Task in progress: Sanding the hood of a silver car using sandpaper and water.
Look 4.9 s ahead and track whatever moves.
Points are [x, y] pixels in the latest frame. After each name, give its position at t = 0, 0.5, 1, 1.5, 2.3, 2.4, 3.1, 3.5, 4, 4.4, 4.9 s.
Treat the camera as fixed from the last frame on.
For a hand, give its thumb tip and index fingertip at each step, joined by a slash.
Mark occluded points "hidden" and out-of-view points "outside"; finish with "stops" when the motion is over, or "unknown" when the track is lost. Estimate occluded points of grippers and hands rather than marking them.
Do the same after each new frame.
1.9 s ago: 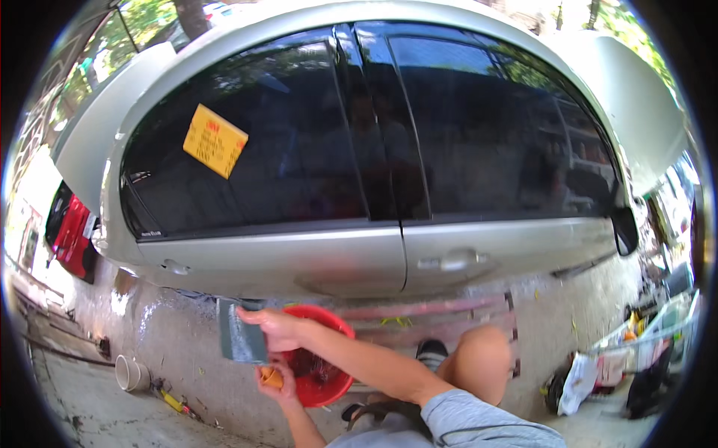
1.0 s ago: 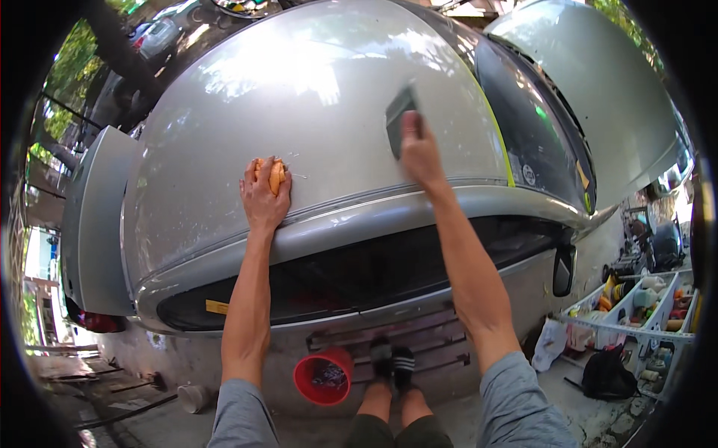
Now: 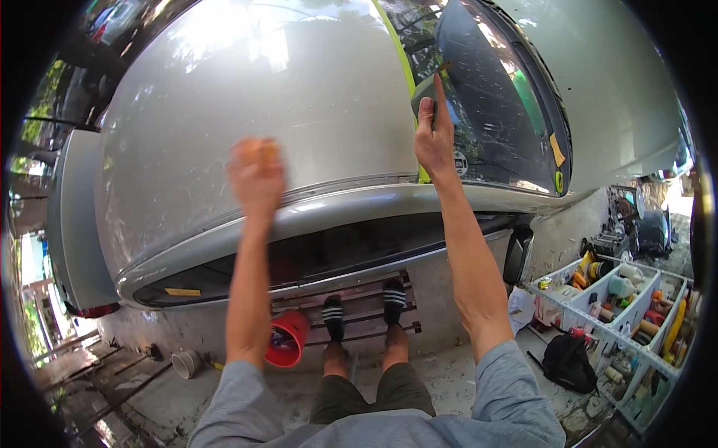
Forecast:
orange cloth: [259, 155] [372, 154] [388, 143] [385, 82] [412, 95] [415, 97] [308, 44] [194, 80] hidden hidden hidden
yellow-backed gray sandpaper sheet: [429, 96] [437, 102] [458, 127] [448, 157] [453, 162] [459, 164] [464, 177] [460, 190] [463, 210] [457, 206] [469, 191]
left hand: [271, 159]/[267, 140] [385, 169]/[385, 152] [404, 160]/[407, 146] [402, 96]/[401, 86] [387, 90]/[382, 76] [419, 115]/[418, 102] [318, 54]/[316, 52] [195, 79]/[192, 78] [392, 26]/[391, 28] outside [144, 114]/[143, 116]
right hand: [426, 98]/[442, 74] [448, 97]/[467, 76] [470, 127]/[484, 115] [456, 160]/[465, 158] [465, 169]/[467, 164] [473, 172]/[476, 168] [452, 198]/[476, 190] [447, 211]/[466, 203] [444, 227]/[466, 221] [441, 222]/[461, 214] [456, 206]/[471, 198]

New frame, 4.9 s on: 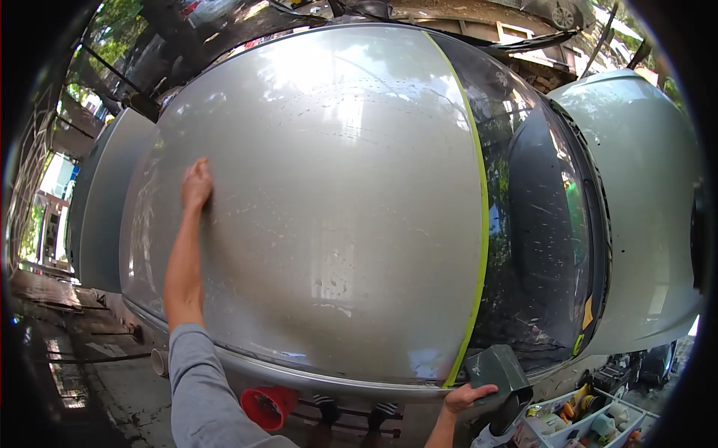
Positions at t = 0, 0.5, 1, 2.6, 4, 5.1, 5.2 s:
orange cloth: hidden [444, 257] [265, 205] [306, 145] hidden hidden hidden
yellow-backed gray sandpaper sheet: [497, 372] [503, 331] [377, 197] [477, 126] [455, 93] [426, 90] [409, 133]
left hand: [203, 162]/[202, 160] [447, 256]/[441, 248] [279, 216]/[268, 192] [311, 157]/[286, 129] unknown
right hand: [480, 377]/[494, 385] [473, 342]/[501, 325] [358, 223]/[374, 191] [460, 160]/[465, 136] [441, 109]/[455, 95] [420, 113]/[427, 93] [409, 165]/[414, 136]

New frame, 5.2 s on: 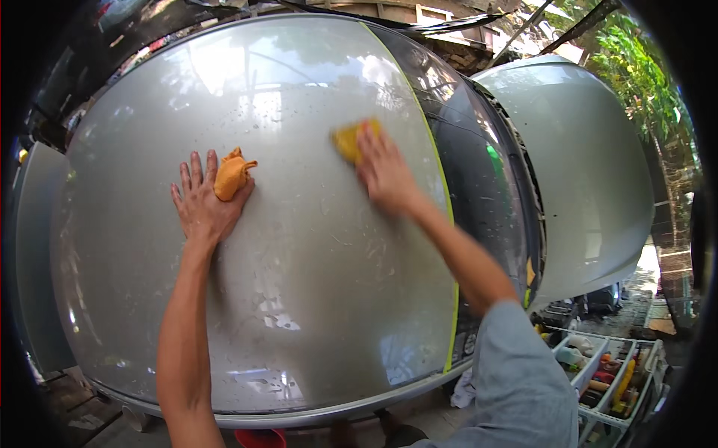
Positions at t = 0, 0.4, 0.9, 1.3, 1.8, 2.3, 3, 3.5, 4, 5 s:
orange cloth: hidden [230, 176] [231, 176] [233, 176] [244, 169] [255, 162] [232, 155] [224, 168] [238, 160] [218, 165]
yellow-backed gray sandpaper sheet: [357, 139] [366, 119] [369, 108] [402, 90] [401, 134] [363, 270] [366, 97] [347, 119] [383, 75] [407, 78]
right hand: [360, 174]/[362, 141] [366, 148]/[373, 119] [371, 127]/[377, 102] [390, 108]/[397, 92] [395, 164]/[406, 136] [360, 287]/[358, 253] [354, 127]/[360, 100] [345, 137]/[344, 107] [374, 102]/[374, 80] [392, 100]/[403, 85]

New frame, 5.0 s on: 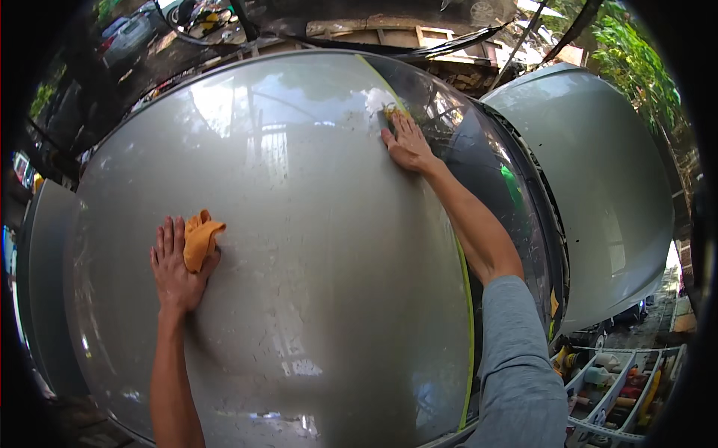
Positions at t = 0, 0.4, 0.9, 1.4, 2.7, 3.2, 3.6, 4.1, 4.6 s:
orange cloth: [202, 239] [195, 240] [200, 238] [188, 245] [204, 234] [191, 245] [191, 244] [191, 243] [200, 238]
yellow-backed gray sandpaper sheet: [396, 116] [335, 149] [344, 134] [377, 135] [330, 140] [332, 170] [372, 125] [388, 212] [326, 248]
right hand: [382, 145]/[392, 124] [331, 197]/[331, 161] [352, 158]/[354, 133] [370, 146]/[376, 125] [328, 178]/[330, 145] [346, 183]/[341, 153] [364, 152]/[370, 127] [389, 240]/[387, 203] [336, 264]/[326, 222]

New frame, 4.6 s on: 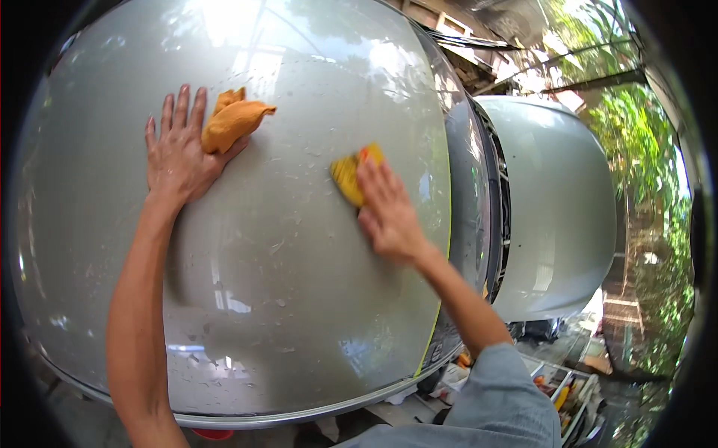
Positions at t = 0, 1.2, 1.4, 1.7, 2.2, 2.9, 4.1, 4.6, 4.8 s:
orange cloth: [233, 121] [221, 112] [224, 102] [286, 97] [355, 198] hidden [212, 159] hidden hidden
yellow-backed gray sandpaper sheet: [357, 172] [417, 189] [434, 163] [430, 168] [376, 216] [385, 183] [424, 250] [421, 253] [422, 235]
left hand: [238, 144]/[200, 94] [230, 134]/[205, 87] [226, 125]/[202, 80] [295, 114]/[274, 80] [348, 209]/[345, 192] unknown
right hand: [361, 190]/[365, 151] [415, 210]/[424, 180] [421, 201]/[434, 174] [404, 205]/[419, 176] [346, 265]/[353, 233] [378, 225]/[390, 189] [405, 286]/[431, 260] [407, 273]/[434, 245] [408, 264]/[433, 235]

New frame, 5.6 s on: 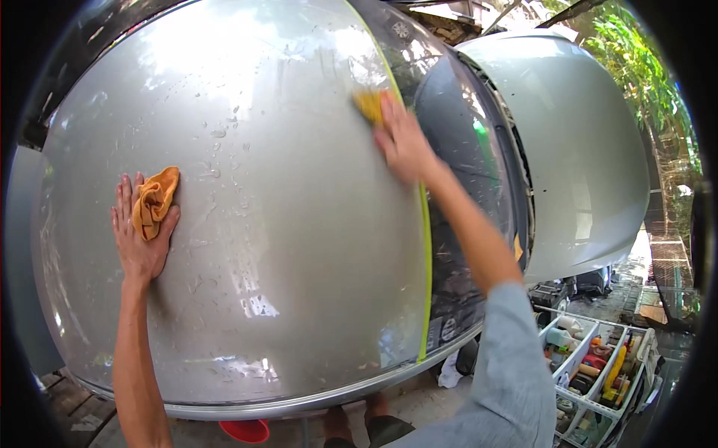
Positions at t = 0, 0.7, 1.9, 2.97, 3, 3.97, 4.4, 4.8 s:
orange cloth: hidden [161, 196] hidden [361, 196] [328, 180] hidden hidden [163, 149]
yellow-backed gray sandpaper sheet: [372, 106] [324, 231] [382, 264] [396, 186] [397, 170] [374, 105] [329, 31] [304, 23]
right hand: [374, 126]/[387, 94] [333, 260]/[337, 209] [377, 280]/[399, 243] [373, 255]/[394, 217] [380, 234]/[401, 196] [376, 129]/[386, 96] [328, 62]/[339, 36] [282, 59]/[304, 37]

